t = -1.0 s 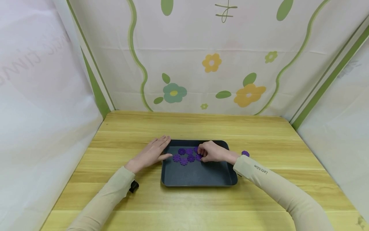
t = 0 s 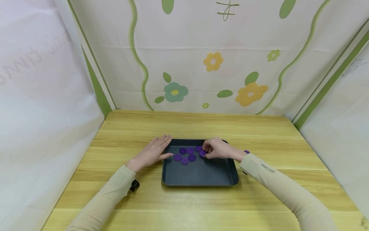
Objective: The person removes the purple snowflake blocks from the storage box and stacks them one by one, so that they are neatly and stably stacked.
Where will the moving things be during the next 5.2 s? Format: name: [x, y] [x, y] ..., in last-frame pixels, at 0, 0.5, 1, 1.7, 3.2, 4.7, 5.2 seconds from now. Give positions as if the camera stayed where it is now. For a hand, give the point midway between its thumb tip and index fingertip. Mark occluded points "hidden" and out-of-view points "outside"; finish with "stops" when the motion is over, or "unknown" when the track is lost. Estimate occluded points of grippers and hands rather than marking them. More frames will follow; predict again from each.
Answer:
purple snowflake block: [203, 154] [211, 147] [221, 145] [232, 147] [246, 151] stops
right hand: [204, 155] [213, 149] [222, 147] [235, 149] [248, 153] stops

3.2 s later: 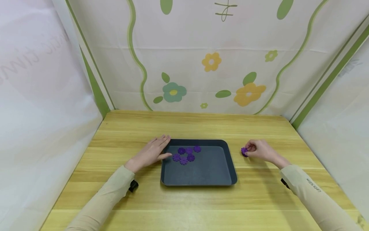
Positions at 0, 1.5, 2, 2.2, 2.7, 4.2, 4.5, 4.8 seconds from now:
right hand: [247, 153] [248, 155] [247, 154] [247, 154] [248, 152] [218, 148] [213, 150] [210, 150]

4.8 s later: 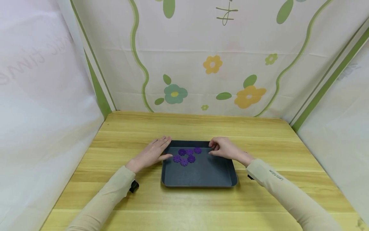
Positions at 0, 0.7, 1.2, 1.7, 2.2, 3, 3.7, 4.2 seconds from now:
right hand: [210, 151] [203, 152] [200, 152] stops

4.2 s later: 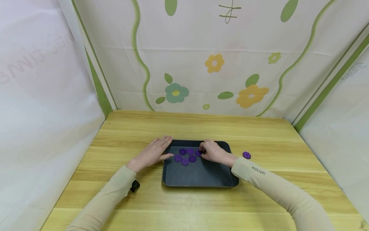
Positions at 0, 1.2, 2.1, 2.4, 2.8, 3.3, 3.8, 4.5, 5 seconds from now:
purple snowflake block: [198, 153] [200, 156] [204, 156] [207, 154] [214, 150] [224, 147] [232, 147] [242, 150] [246, 152]
right hand: [201, 155] [203, 157] [206, 156] [210, 155] [217, 152] [227, 149] [237, 149] [246, 152] [250, 154]

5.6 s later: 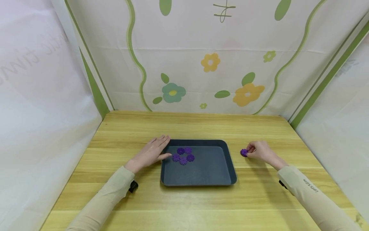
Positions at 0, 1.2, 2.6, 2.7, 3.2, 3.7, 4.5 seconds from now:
right hand: [248, 154] [248, 155] [246, 150] [245, 150] [234, 147] [224, 147] [209, 150]

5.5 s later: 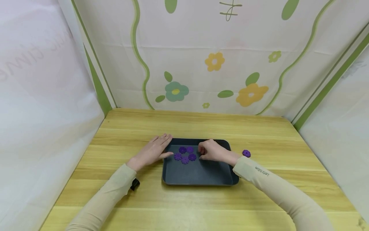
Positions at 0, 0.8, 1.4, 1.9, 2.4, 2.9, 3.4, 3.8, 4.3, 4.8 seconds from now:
dark purple snowflake block: [193, 157] [193, 157] [192, 157] [192, 157] [192, 157] [193, 157] [196, 153] [203, 151] [212, 148] [220, 146]
right hand: [199, 157] [193, 158] [193, 159] [193, 159] [193, 159] [194, 159] [198, 155] [204, 154] [214, 151] [222, 149]

